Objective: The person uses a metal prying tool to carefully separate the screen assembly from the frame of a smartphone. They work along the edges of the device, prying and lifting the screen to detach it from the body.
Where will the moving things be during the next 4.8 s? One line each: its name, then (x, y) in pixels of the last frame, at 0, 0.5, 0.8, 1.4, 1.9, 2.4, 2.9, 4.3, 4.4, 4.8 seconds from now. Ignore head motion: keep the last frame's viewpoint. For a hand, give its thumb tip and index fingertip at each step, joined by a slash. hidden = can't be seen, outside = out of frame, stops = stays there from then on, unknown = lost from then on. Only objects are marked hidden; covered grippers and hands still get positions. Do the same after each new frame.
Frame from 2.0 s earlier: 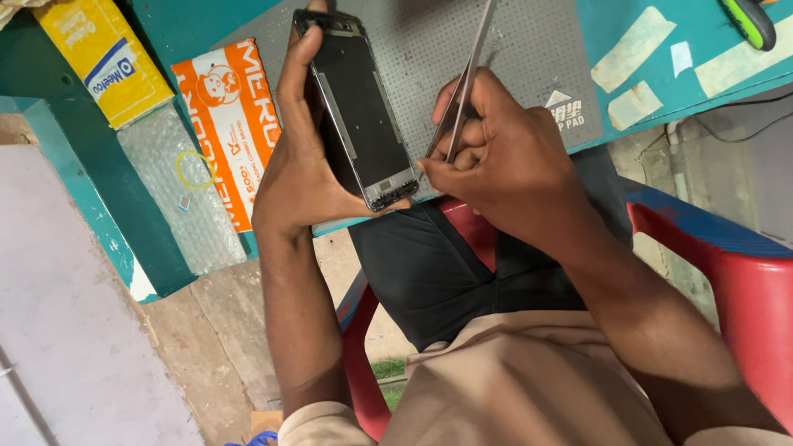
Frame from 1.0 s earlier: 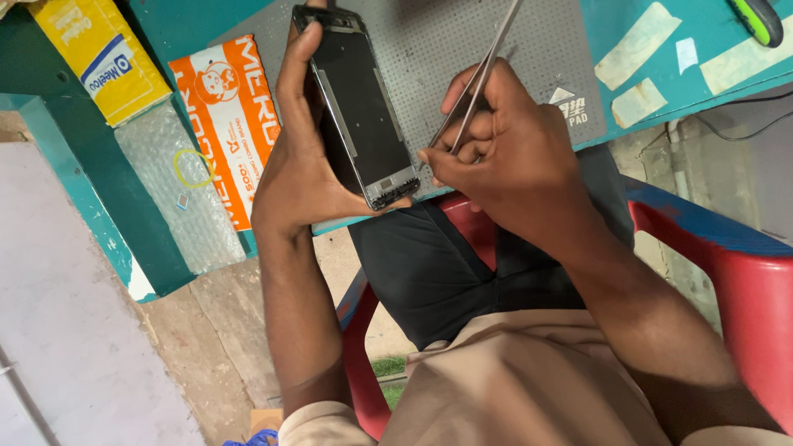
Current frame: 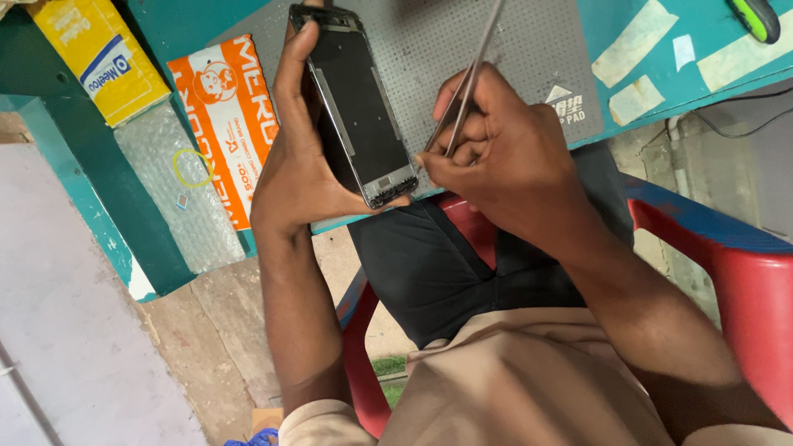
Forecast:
metal tweezers: (475, 69) (480, 70) (474, 71) (472, 77) (476, 78) (475, 78) (468, 80) (576, 36) (561, 44) (524, 141)
right hand: (423, 156)/(444, 113) (426, 156)/(449, 109) (424, 156)/(445, 111) (422, 160)/(444, 112) (418, 158)/(445, 111) (418, 156)/(443, 109) (424, 166)/(444, 120) (485, 100)/(516, 57) (476, 116)/(496, 79) (460, 179)/(470, 148)

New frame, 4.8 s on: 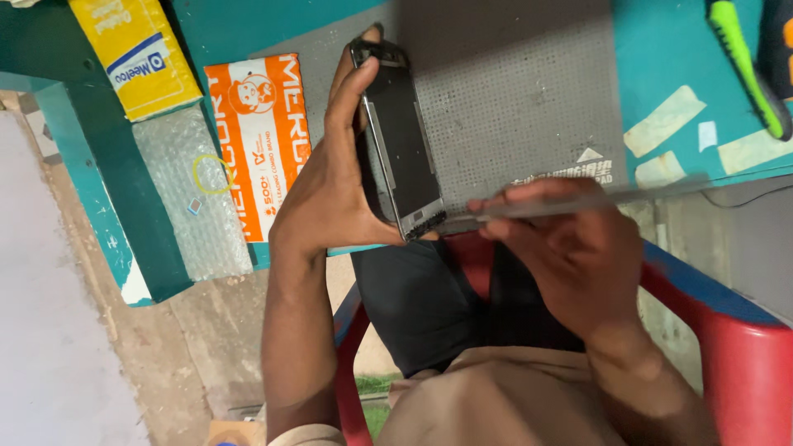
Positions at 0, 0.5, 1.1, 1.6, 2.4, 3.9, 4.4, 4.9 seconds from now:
metal tweezers: (570, 203) (543, 275) (509, 286) (508, 284) (504, 293) (501, 281) stops
left hand: (438, 241)/(360, 69) (445, 241)/(370, 69) (447, 237)/(377, 52) (445, 231)/(386, 55) (451, 227)/(395, 51) (441, 238)/(369, 62) stops
right hand: (499, 228)/(514, 200) (516, 278)/(522, 247) (497, 286)/(506, 269) (496, 284)/(511, 262) (491, 302)/(496, 266) (490, 283)/(498, 259) stops

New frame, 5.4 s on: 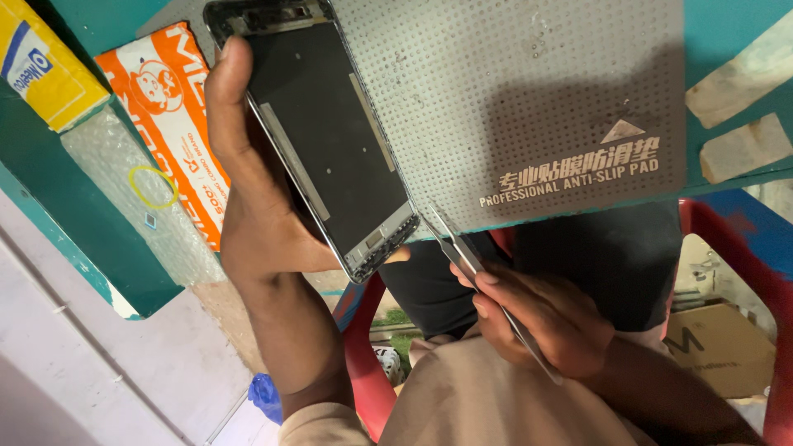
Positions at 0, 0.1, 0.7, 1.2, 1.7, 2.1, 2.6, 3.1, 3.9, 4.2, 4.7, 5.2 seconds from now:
metal tweezers: (493, 294) (492, 294) (498, 293) (495, 292) (490, 283) (497, 295) (492, 283) (498, 292) (491, 279) (488, 275) (463, 249) (438, 278)
left hand: (408, 247)/(233, 30) (408, 247)/(227, 32) (412, 239)/(232, 21) (410, 207)/(232, 43) (417, 242)/(239, 34) (412, 244)/(235, 30) (413, 244)/(233, 29) (411, 242)/(234, 29) (413, 240)/(224, 29) (410, 237)/(225, 40) (412, 244)/(222, 37) (409, 239)/(197, 49)
right hand: (475, 298)/(481, 268) (474, 291)/(482, 266) (483, 290)/(494, 266) (479, 290)/(488, 266) (474, 278)/(485, 258) (480, 299)/(488, 268) (471, 278)/(485, 258) (481, 284)/(490, 263) (477, 277)/(485, 252) (473, 266)/(479, 238) (449, 233)/(456, 205) (407, 205)/(421, 172)

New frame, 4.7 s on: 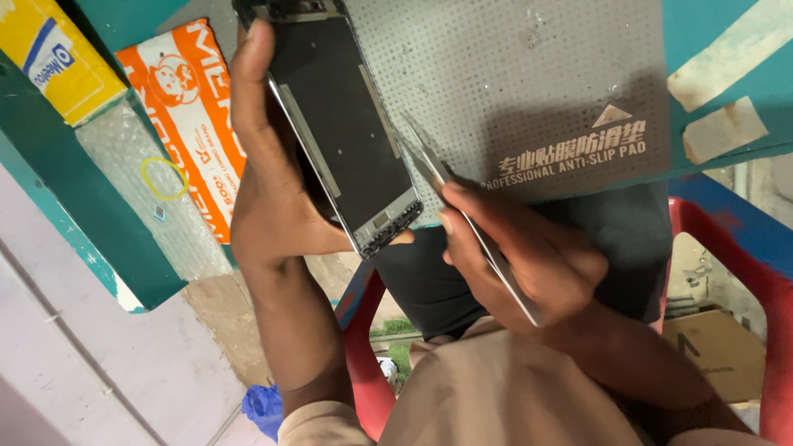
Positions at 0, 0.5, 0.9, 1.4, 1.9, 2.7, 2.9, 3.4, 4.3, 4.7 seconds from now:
smartphone body without screen: (330, 119) (325, 115) (311, 155) (251, 275) (193, 413) outside outside outside (235, 443) (241, 436)
left hand: (417, 233)/(254, 29) (414, 226)/(236, 34) (408, 251)/(174, 66) (367, 370)/(57, 144) outside outside outside outside outside/(12, 372) outside/(69, 318)
right hand: (452, 220)/(460, 188) (416, 182)/(432, 144) (383, 201)/(389, 123) unknown

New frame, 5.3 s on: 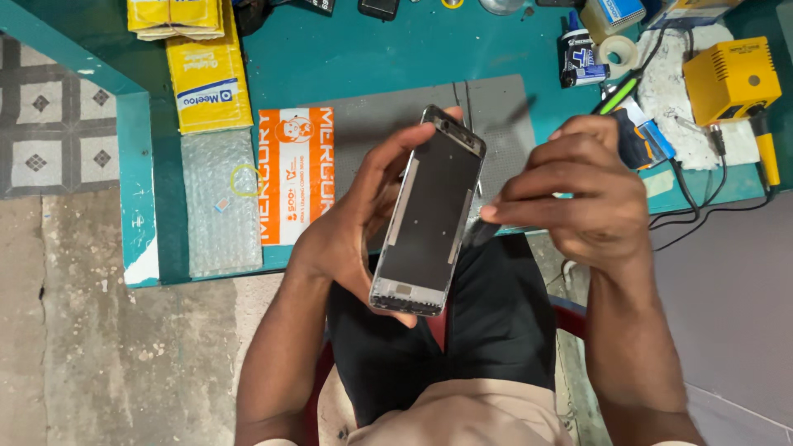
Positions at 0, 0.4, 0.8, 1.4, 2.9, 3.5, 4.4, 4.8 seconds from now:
smartphone body without screen: (429, 212) (439, 218) (431, 217) (423, 215) (429, 205) (425, 198) (433, 200) (445, 207)
green and black brush: (564, 151) (557, 128) (536, 153) (541, 156) (553, 154) (525, 208) (538, 230) (564, 150)
left hand: (406, 336)/(419, 134) (411, 338)/(434, 142) (401, 336)/(425, 136) (398, 334)/(422, 129) (410, 322)/(415, 139) (413, 317)/(411, 137) (424, 317)/(416, 138) (436, 317)/(420, 144)
right hand: (516, 226)/(492, 210) (515, 184)/(498, 180) (493, 208)/(482, 196) (495, 196)/(483, 195) (515, 183)/(500, 180) (473, 261)/(464, 251) (493, 264)/(480, 249) (537, 133)/(540, 108)

